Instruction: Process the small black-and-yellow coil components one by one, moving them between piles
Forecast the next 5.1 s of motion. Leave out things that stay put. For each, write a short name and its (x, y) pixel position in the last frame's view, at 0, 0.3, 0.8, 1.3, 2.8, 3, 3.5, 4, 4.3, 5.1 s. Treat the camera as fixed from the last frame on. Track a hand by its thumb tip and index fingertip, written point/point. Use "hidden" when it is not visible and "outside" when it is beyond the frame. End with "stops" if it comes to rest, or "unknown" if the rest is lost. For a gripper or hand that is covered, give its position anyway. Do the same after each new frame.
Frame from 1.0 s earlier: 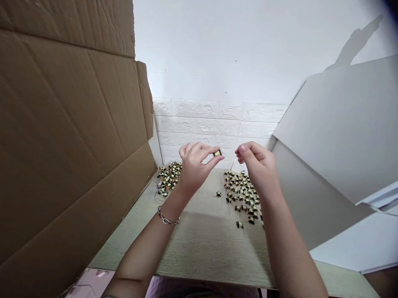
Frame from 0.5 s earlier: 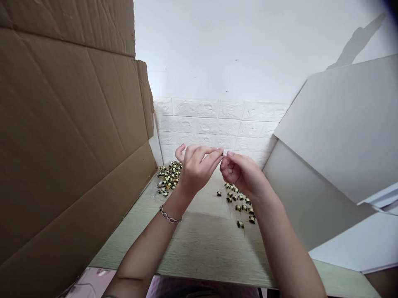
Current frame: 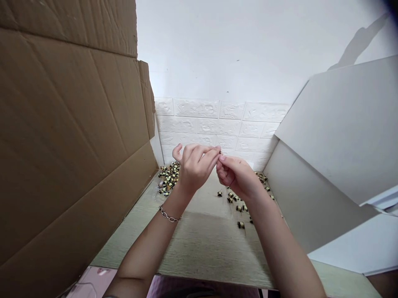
small black-and-yellow coil: (220, 152) (218, 152) (221, 154) (222, 154) (228, 159) (227, 159) (228, 158) (225, 154) stops
left hand: (218, 155)/(219, 151) (218, 154)/(218, 149) (222, 156)/(222, 151) (226, 158)/(225, 152) (230, 161)/(231, 158) (226, 156)/(231, 158) (227, 158)/(230, 156) (225, 156)/(227, 151) stops
right hand: (219, 155)/(219, 168) (221, 156)/(218, 168) (227, 161)/(222, 168) (229, 159)/(232, 171) (235, 161)/(238, 174) (236, 161)/(239, 173) (240, 158)/(246, 171) (235, 152)/(237, 147) (230, 154)/(227, 151) (231, 151)/(229, 153)

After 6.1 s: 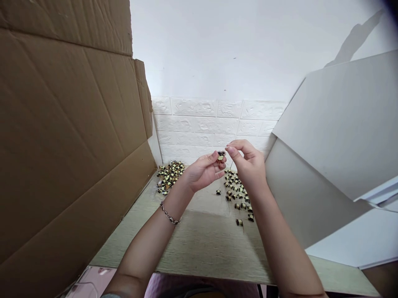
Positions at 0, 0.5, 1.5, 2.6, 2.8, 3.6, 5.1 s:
small black-and-yellow coil: (221, 156) (222, 157) (222, 155) (223, 155) (222, 154) (222, 155) (215, 150)
left hand: (217, 150)/(223, 156) (220, 153)/(223, 158) (217, 148)/(229, 158) (221, 151)/(225, 152) (223, 152)/(226, 153) (220, 150)/(225, 154) (219, 154)/(217, 146)
right hand: (229, 148)/(227, 153) (226, 149)/(225, 152) (232, 151)/(229, 155) (230, 153)/(226, 154) (228, 154)/(225, 154) (228, 154)/(225, 151) (240, 145)/(230, 144)

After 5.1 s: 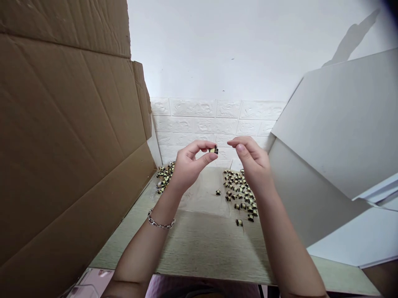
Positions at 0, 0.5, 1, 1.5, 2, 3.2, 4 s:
right hand: (239, 145)/(229, 144) (226, 149)/(218, 150) (227, 150)/(225, 148) (229, 150)/(228, 152) (219, 154)/(217, 157) (223, 149)/(220, 152) (226, 147)/(225, 153)

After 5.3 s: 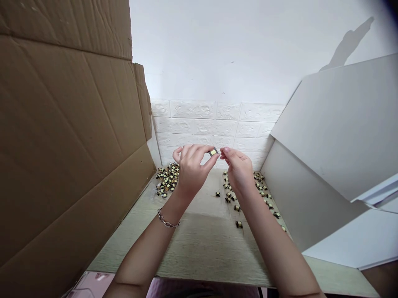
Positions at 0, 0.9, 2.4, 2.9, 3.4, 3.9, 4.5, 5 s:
small black-and-yellow coil: (213, 152) (217, 154) (211, 163) (210, 163) (207, 162) (212, 153) (215, 157) (216, 159)
left hand: (218, 154)/(214, 151) (222, 158)/(218, 154) (215, 165)/(212, 164) (214, 166)/(212, 165) (208, 165)/(206, 167) (214, 152)/(215, 151) (216, 152)/(219, 156) (217, 155)/(220, 159)
right hand: (225, 148)/(222, 152) (225, 149)/(224, 155) (216, 158)/(215, 163) (215, 159)/(215, 163) (207, 164)/(207, 165) (223, 153)/(222, 154) (221, 155)/(217, 155) (220, 157)/(217, 159)

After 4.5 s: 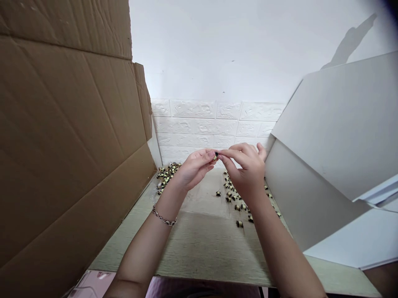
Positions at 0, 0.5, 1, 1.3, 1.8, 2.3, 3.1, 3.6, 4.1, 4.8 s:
right hand: (222, 154)/(217, 154) (221, 156)/(217, 159) (230, 147)/(225, 158) (226, 149)/(222, 163) (218, 156)/(217, 167) (221, 161)/(225, 169) (230, 161)/(235, 165) (224, 162)/(231, 167) (226, 153)/(227, 162) (232, 152)/(236, 165)

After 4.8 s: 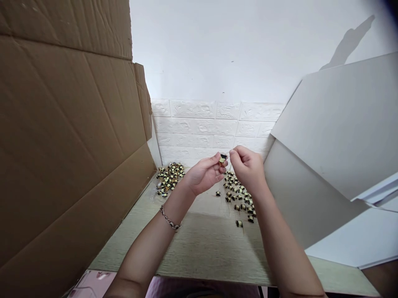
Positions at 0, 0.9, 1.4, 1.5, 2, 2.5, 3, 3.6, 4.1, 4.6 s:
small black-and-yellow coil: (223, 158) (221, 158) (214, 153) (217, 154) (219, 155) (219, 155) (219, 154) (214, 150) (218, 152) (218, 155)
left hand: (220, 153)/(225, 160) (219, 153)/(222, 158) (213, 149)/(217, 153) (214, 149)/(219, 154) (217, 151)/(221, 155) (218, 152)/(222, 156) (218, 151)/(223, 152) (220, 154)/(220, 149) (218, 150)/(222, 150) (217, 150)/(221, 155)
right hand: (232, 152)/(236, 165) (226, 154)/(227, 164) (230, 155)/(231, 164) (227, 155)/(225, 159) (224, 155)/(220, 152) (224, 156)/(220, 154) (224, 155)/(219, 154) (226, 154)/(222, 152) (224, 155)/(220, 152) (224, 156)/(219, 152)

